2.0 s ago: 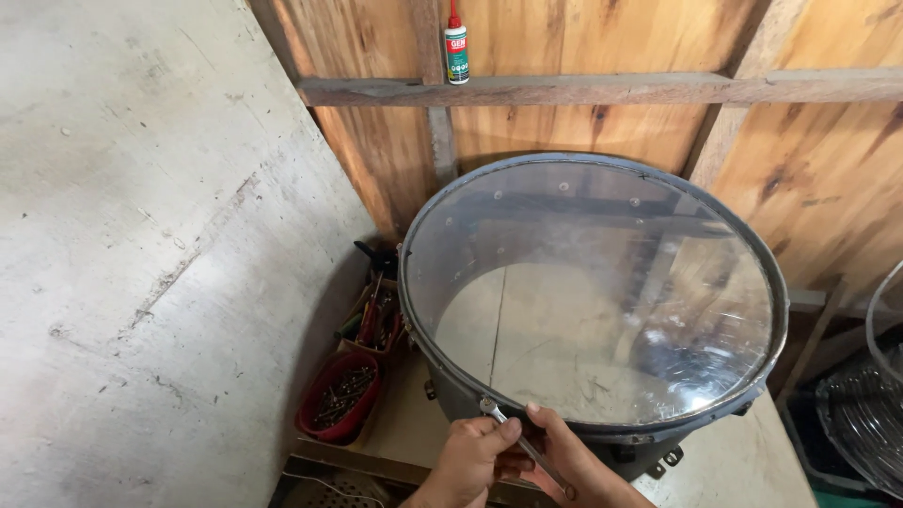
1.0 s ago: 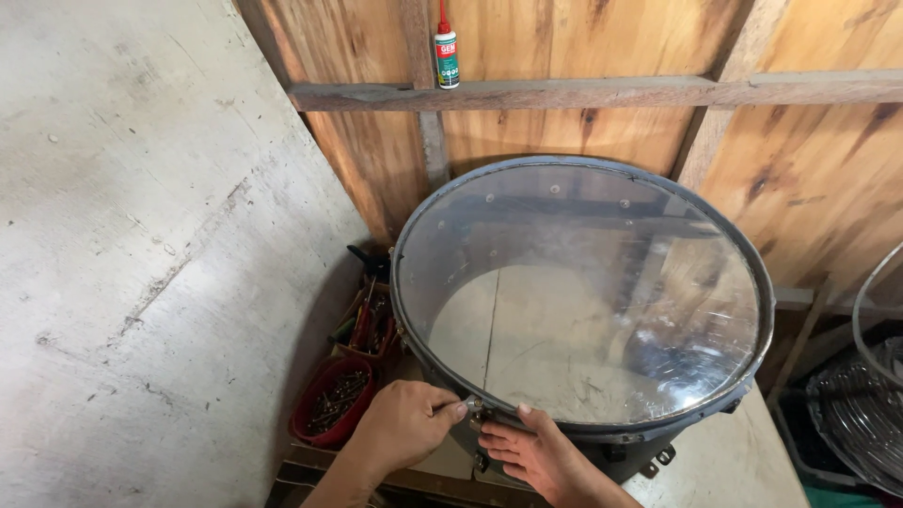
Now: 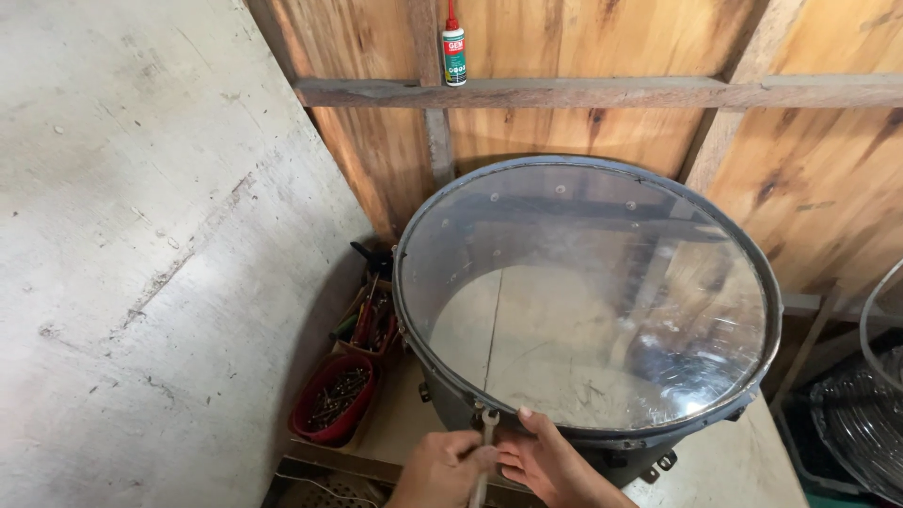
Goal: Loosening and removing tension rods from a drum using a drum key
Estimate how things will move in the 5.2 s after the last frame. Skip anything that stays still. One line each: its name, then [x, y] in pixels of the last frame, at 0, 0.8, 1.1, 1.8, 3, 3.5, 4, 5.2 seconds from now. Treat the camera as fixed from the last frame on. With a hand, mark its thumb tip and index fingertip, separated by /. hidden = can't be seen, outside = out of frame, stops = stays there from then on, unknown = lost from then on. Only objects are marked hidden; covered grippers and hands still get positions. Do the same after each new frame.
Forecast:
silver combination wrench: [484, 459] [446, 412] [449, 406] [511, 461] [453, 408] [526, 453] [443, 416] [491, 457]
left hand: [496, 445]/[485, 472] [450, 409]/[457, 413] [457, 404]/[456, 415] [515, 438]/[496, 469] [462, 403]/[431, 429] [510, 419]/[510, 446] [456, 415]/[467, 413] [493, 430]/[504, 444]

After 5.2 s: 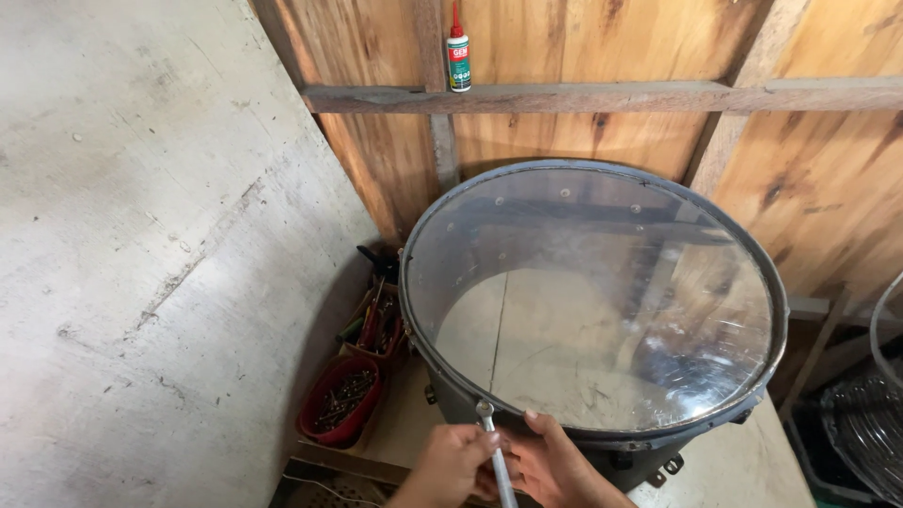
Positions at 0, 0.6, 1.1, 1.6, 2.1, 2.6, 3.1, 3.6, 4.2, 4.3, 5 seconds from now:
silver combination wrench: [498, 460] [451, 420] [458, 406] [513, 456] [473, 442] [442, 412] [447, 409] [451, 409] [452, 417] [460, 433] [454, 438]
left hand: [500, 433]/[511, 447] [457, 422]/[461, 416] [471, 404]/[469, 416] [510, 426]/[523, 438] [484, 450]/[497, 454] [457, 407]/[460, 405] [459, 404]/[461, 410] [467, 405]/[463, 416] [459, 416]/[450, 445] [465, 430]/[464, 457] [466, 442]/[471, 419]
right hand: [527, 414]/[471, 428] [519, 428]/[483, 428] [491, 425]/[474, 429] unknown

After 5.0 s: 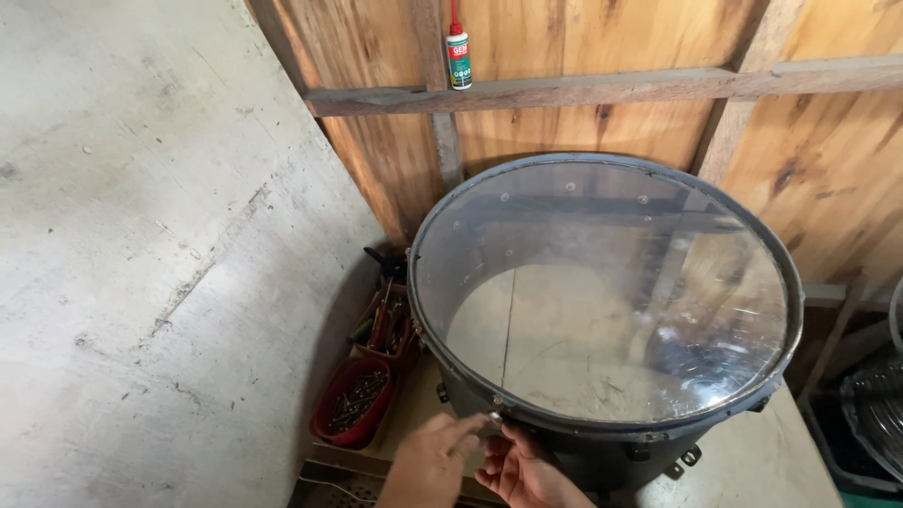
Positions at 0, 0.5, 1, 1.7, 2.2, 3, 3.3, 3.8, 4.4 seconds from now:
silver combination wrench: [470, 433] [461, 410] [463, 409] [550, 442] [461, 434] [464, 411] [470, 427] [559, 449] [438, 461]
left hand: [482, 437]/[485, 415] [477, 413]/[483, 398] [478, 410]/[481, 400] [537, 424]/[537, 441] [474, 436]/[482, 420] [480, 412]/[483, 400] [482, 428]/[489, 430] [554, 431]/[562, 450] [445, 461]/[457, 448]
right hand: [503, 424]/[486, 431] [504, 423]/[490, 435] [503, 425]/[490, 435] [501, 430]/[481, 430] [505, 424]/[490, 438] [505, 426]/[493, 430] [506, 424]/[488, 435] [510, 435]/[481, 435] [532, 427]/[499, 427]

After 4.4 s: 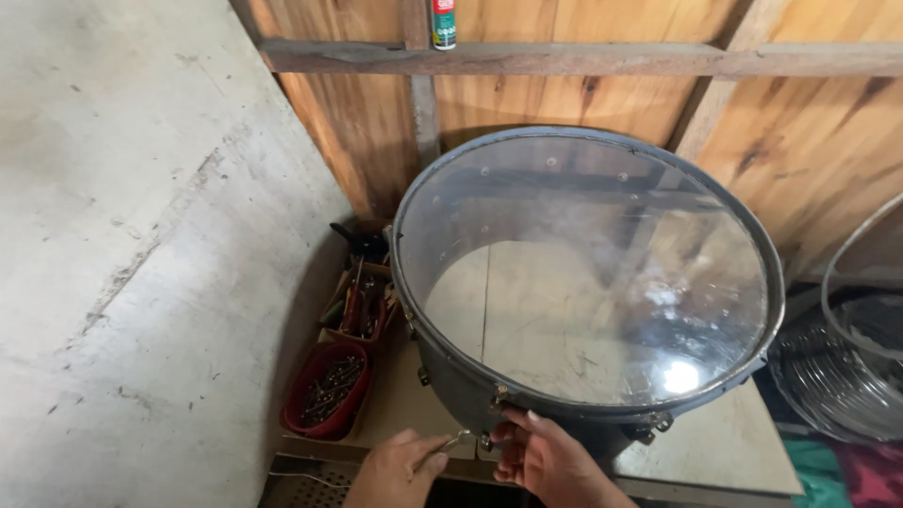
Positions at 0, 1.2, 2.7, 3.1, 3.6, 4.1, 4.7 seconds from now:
silver combination wrench: [433, 452] [459, 402] [466, 436] [465, 419] [461, 411] [460, 405] [552, 445]
left hand: [443, 452]/[451, 437] [466, 407]/[470, 390] [469, 435]/[472, 432] [469, 416]/[473, 423] [466, 408]/[471, 417] [465, 404]/[465, 409] [554, 430]/[565, 438]
right hand: [531, 411]/[495, 412] [564, 386]/[553, 444] [554, 394]/[520, 418] [556, 393]/[556, 441] [558, 393]/[557, 441] [557, 394]/[555, 440] [557, 397]/[526, 441]

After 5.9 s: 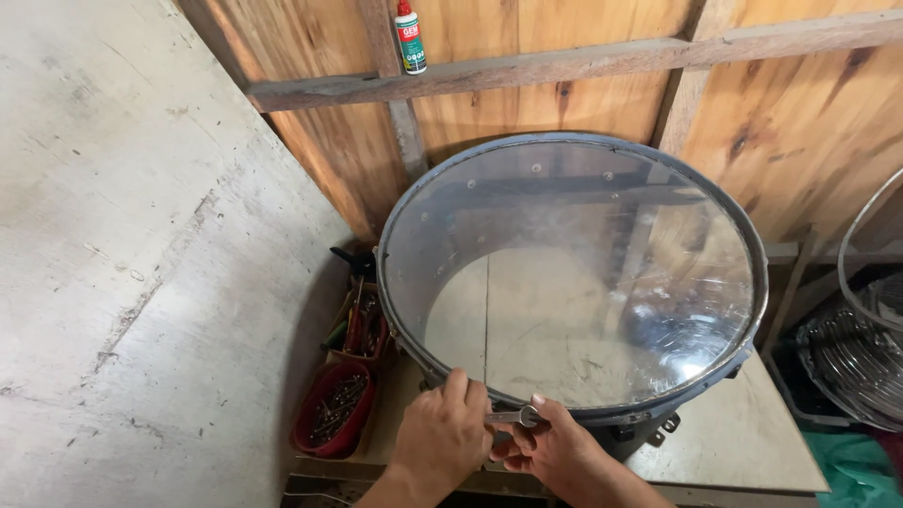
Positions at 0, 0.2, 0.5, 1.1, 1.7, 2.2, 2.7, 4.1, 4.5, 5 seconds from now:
silver combination wrench: [494, 418] [500, 420] [501, 421] [436, 409] [436, 411] [444, 420] [459, 434] [443, 417] [438, 411] [513, 452]
left hand: [472, 410]/[471, 411] [473, 403]/[474, 409] [474, 404]/[472, 410] [452, 418]/[437, 423] [447, 412]/[449, 414] [447, 423]/[446, 426] [458, 446]/[466, 445] [448, 417]/[449, 406] [447, 410]/[448, 405] [514, 435]/[526, 440]
right hand: [538, 398]/[487, 420] [539, 397]/[506, 422] [537, 398]/[495, 430] [531, 391]/[532, 440] [534, 395]/[534, 441] [533, 393]/[535, 440] [531, 395]/[531, 441] [533, 395]/[534, 442] [534, 397]/[535, 443] [531, 398]/[497, 430]

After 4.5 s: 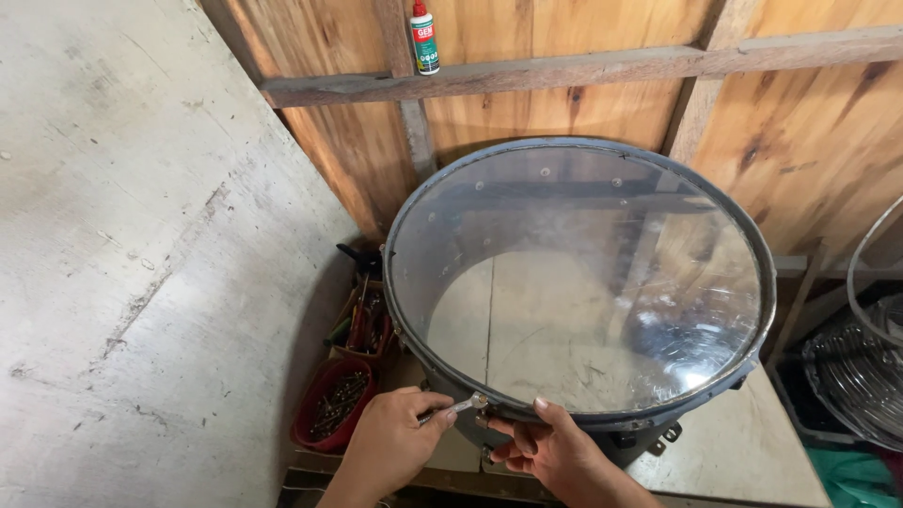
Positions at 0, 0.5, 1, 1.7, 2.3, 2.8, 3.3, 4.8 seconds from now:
silver combination wrench: [443, 411] [516, 454] [466, 442] [445, 410] [522, 452] [472, 426] [498, 420] [488, 420]
left hand: [452, 410]/[452, 405] [518, 438]/[530, 443] [473, 448]/[474, 432] [449, 409]/[455, 423] [521, 436]/[531, 445] [477, 419]/[479, 411] [486, 401]/[476, 410] [475, 407]/[471, 405]
right hand: [538, 400]/[538, 447] [536, 402]/[500, 432] [537, 400]/[532, 441] [538, 400]/[538, 445] [536, 402]/[507, 431] [538, 399]/[491, 410] [539, 398]/[537, 445] [542, 391]/[527, 436]

